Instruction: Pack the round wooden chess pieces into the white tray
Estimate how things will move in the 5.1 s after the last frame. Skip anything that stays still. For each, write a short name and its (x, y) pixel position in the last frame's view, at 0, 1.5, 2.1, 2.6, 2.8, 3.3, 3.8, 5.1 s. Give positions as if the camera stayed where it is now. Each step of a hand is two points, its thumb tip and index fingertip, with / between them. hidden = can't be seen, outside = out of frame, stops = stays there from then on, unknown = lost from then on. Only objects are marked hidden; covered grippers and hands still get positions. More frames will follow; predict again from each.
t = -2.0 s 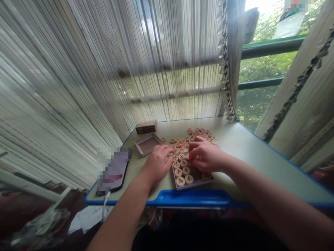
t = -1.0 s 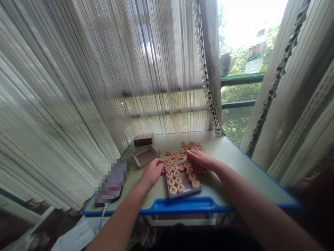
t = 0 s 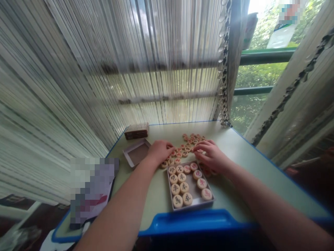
left hand: (174, 148)/(173, 149) (182, 152)/(176, 153) (162, 144)/(167, 143) (173, 151)/(174, 149) (175, 149)/(177, 148) (175, 149)/(176, 149) (178, 147)/(176, 147) (179, 142)/(176, 135)
right hand: (196, 153)/(193, 154) (189, 145)/(186, 144) (187, 148)/(183, 147) (186, 150)/(181, 149) (185, 152)/(180, 153) (187, 154)/(180, 155) (188, 153)/(184, 157) (187, 157)/(188, 155)

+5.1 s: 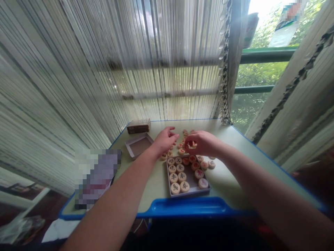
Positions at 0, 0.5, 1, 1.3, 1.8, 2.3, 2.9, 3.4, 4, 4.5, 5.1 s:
left hand: (178, 135)/(176, 128) (176, 139)/(176, 140) (176, 141)/(177, 142) (177, 142)/(177, 142) (176, 143)/(178, 143) (179, 147)/(181, 147) (173, 145)/(178, 144) (181, 151)/(181, 148) (182, 143)/(183, 137) (186, 144)/(183, 140) (176, 135)/(176, 138)
right hand: (185, 149)/(186, 147) (190, 159)/(188, 159) (189, 162)/(188, 159) (188, 162)/(189, 160) (188, 161)/(188, 158) (189, 160)/(188, 157) (188, 155)/(183, 151) (191, 144)/(188, 142) (185, 147)/(186, 145) (184, 149)/(181, 143) (198, 154)/(197, 147)

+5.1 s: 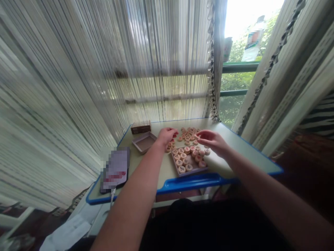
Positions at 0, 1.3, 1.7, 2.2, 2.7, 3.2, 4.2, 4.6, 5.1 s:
round wooden chess piece with red character: hidden (196, 162) (194, 152) (193, 155) (189, 156) (193, 159) stops
left hand: (178, 130)/(177, 132) (178, 128)/(177, 129) (178, 128)/(178, 129) (168, 123)/(174, 128) (166, 120)/(173, 128) (160, 121)/(171, 128) (171, 123)/(176, 129) (173, 123)/(177, 132) (176, 127)/(177, 132)
right hand: (197, 140)/(196, 137) (199, 167)/(196, 162) (197, 155)/(194, 150) (194, 158)/(191, 154) (191, 160)/(189, 156) (195, 160)/(192, 161) (194, 163)/(191, 163) (194, 162)/(191, 163) (191, 166)/(191, 163)

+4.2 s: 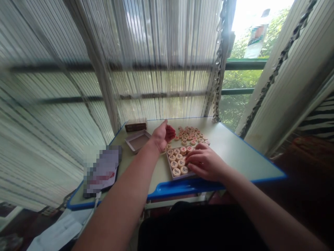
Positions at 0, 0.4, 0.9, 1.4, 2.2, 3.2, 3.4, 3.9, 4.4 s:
left hand: (166, 121)/(172, 128) (169, 122)/(172, 131) (172, 125)/(173, 132) (171, 127)/(172, 132) (173, 137)/(165, 140) (177, 141)/(170, 145) (177, 141)/(169, 147) (169, 141)/(171, 140) (170, 139)/(170, 138)
right hand: (189, 166)/(186, 166) (190, 165)/(187, 166) (187, 169)/(186, 166) (187, 170)/(186, 165) (195, 152)/(193, 148) (189, 166)/(187, 162) (190, 160)/(189, 159) (199, 147)/(197, 151) (192, 130)/(188, 129)

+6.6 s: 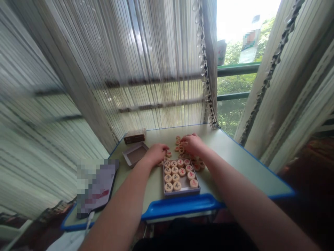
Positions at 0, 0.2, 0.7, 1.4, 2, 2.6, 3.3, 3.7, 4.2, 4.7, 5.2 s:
left hand: (164, 151)/(168, 149) (163, 150)/(168, 148) (169, 150)/(169, 149) (160, 150)/(165, 146) (165, 148)/(166, 146) (169, 150)/(166, 149) (172, 140)/(171, 140) (159, 148)/(160, 145) (162, 150)/(164, 150) (169, 148)/(166, 147) (172, 149)/(170, 148)
right hand: (180, 142)/(179, 142) (176, 146)/(175, 148) (183, 144)/(180, 145) (178, 146)/(177, 146) (177, 145)/(176, 145) (179, 143)/(178, 142) (173, 144)/(169, 139) (173, 150)/(172, 147) (179, 143)/(177, 141) (179, 144)/(177, 142) (182, 140)/(179, 137)

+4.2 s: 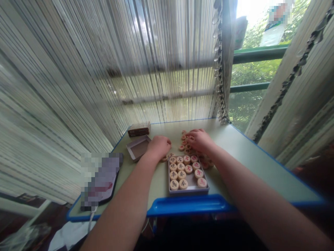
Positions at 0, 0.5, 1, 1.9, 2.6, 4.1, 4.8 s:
left hand: (169, 145)/(171, 146) (176, 144)/(173, 143) (180, 145)/(177, 144) (180, 147)/(182, 146) (178, 147)/(181, 147) (170, 143)/(177, 140) (171, 144)/(172, 142)
right hand: (187, 139)/(185, 137) (187, 139)/(185, 137) (191, 135)/(187, 132) (184, 144)/(181, 144) (192, 140)/(189, 140) (184, 136)/(183, 135) (186, 138)/(184, 138)

